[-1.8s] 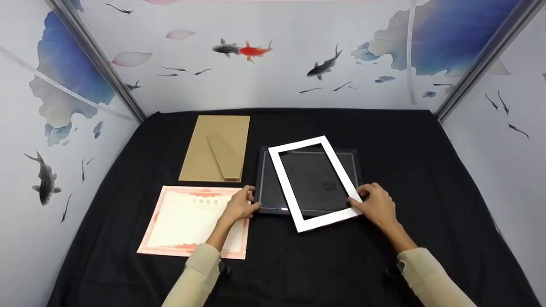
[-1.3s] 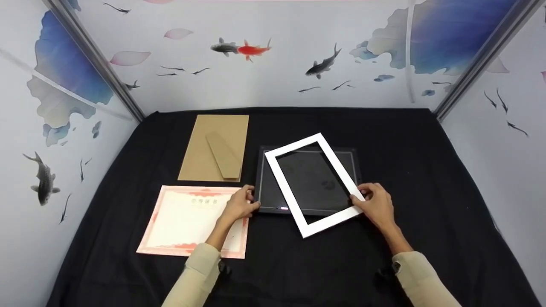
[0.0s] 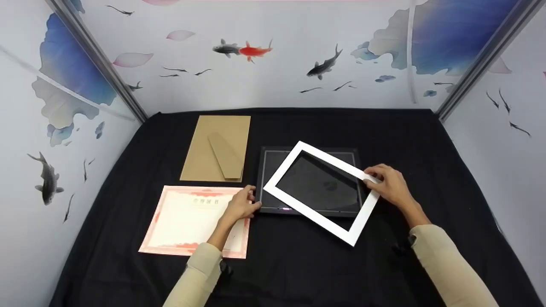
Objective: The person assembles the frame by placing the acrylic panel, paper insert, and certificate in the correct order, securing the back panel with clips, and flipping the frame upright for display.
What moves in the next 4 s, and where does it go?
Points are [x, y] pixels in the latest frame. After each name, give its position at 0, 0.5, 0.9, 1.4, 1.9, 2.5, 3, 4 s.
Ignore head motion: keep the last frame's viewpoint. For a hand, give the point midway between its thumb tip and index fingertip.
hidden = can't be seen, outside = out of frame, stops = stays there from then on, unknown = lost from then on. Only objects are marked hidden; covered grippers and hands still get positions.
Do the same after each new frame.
white paper mat insert: [323, 188] [321, 188] [323, 188] [323, 186] [321, 185] [318, 185] [313, 183] [314, 182]
right hand: [368, 178] [359, 170] [361, 167] [361, 163] [357, 162] [353, 161] [347, 159] [362, 179]

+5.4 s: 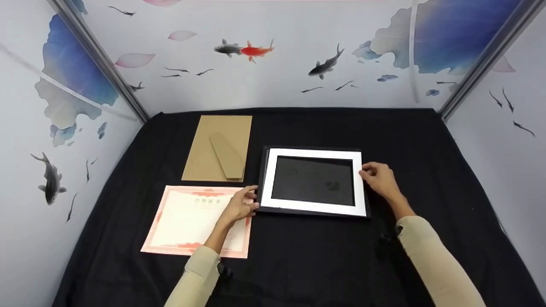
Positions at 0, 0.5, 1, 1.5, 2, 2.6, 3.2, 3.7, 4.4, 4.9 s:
right hand: [364, 171] [360, 170] [360, 173] [362, 182] [364, 190] [366, 194] stops

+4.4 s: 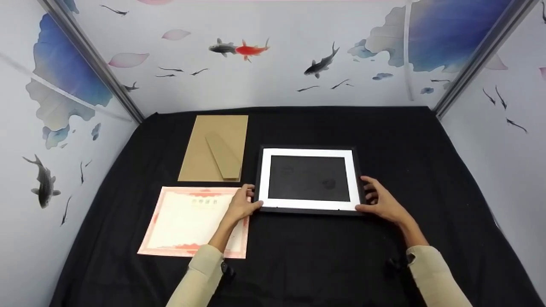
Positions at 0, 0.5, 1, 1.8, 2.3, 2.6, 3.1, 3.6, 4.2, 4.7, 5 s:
left hand: [263, 195] [262, 195] [249, 196] [194, 202] [162, 216] [161, 221] [162, 221] [161, 221] [160, 221] [156, 217] [150, 210]

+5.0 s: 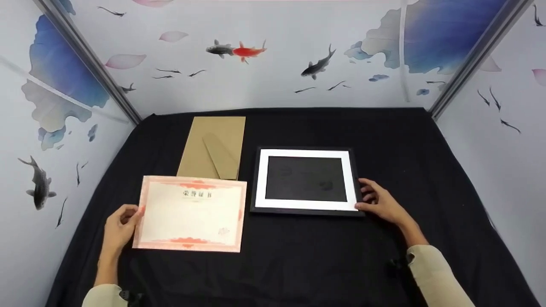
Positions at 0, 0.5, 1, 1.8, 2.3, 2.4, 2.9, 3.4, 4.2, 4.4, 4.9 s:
red-bordered certificate: [191, 212] [187, 186] [202, 163] [262, 153] [287, 164] [291, 165] [301, 163] [310, 162] [332, 152] [328, 151] [318, 155]
left hand: [147, 212] [138, 191] [153, 173] [214, 162] [238, 165] [242, 166] [254, 164] [259, 164] [292, 137] [297, 139] [301, 130]

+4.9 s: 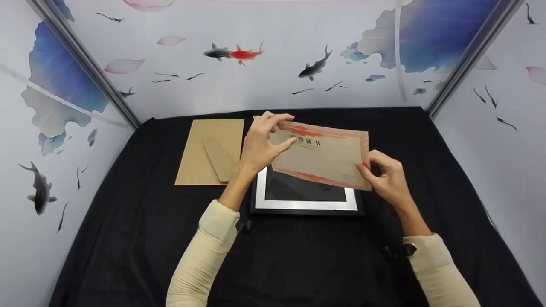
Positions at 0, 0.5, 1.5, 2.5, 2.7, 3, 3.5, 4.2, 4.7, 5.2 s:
red-bordered certificate: [316, 155] [306, 160] [298, 166] [296, 168] [299, 171] [306, 181] [311, 191] [314, 199] [318, 205] [323, 210]
left hand: [298, 131] [300, 139] [294, 148] [299, 155] [303, 156] [309, 164] [316, 177] [320, 187] [324, 193] [327, 197]
right hand: [364, 168] [358, 172] [375, 169] [367, 168] [364, 166] [352, 156] [334, 142] [333, 138] [338, 149] [333, 147]

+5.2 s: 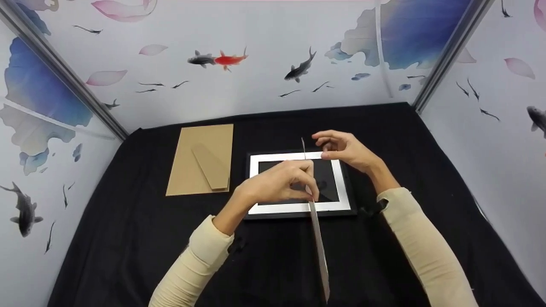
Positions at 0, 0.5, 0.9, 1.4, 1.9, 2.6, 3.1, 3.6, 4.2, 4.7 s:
red-bordered certificate: [314, 213] [313, 214] [317, 217] [312, 198] [313, 185] [308, 176] [297, 174] [296, 180] [301, 186] [299, 185]
left hand: [318, 200] [319, 203] [319, 205] [306, 191] [273, 172] [268, 179] [257, 181] [253, 182] [259, 190] [257, 186]
right hand: [322, 148] [309, 153] [317, 157] [347, 153] [366, 147] [365, 146] [347, 164] [345, 176] stops

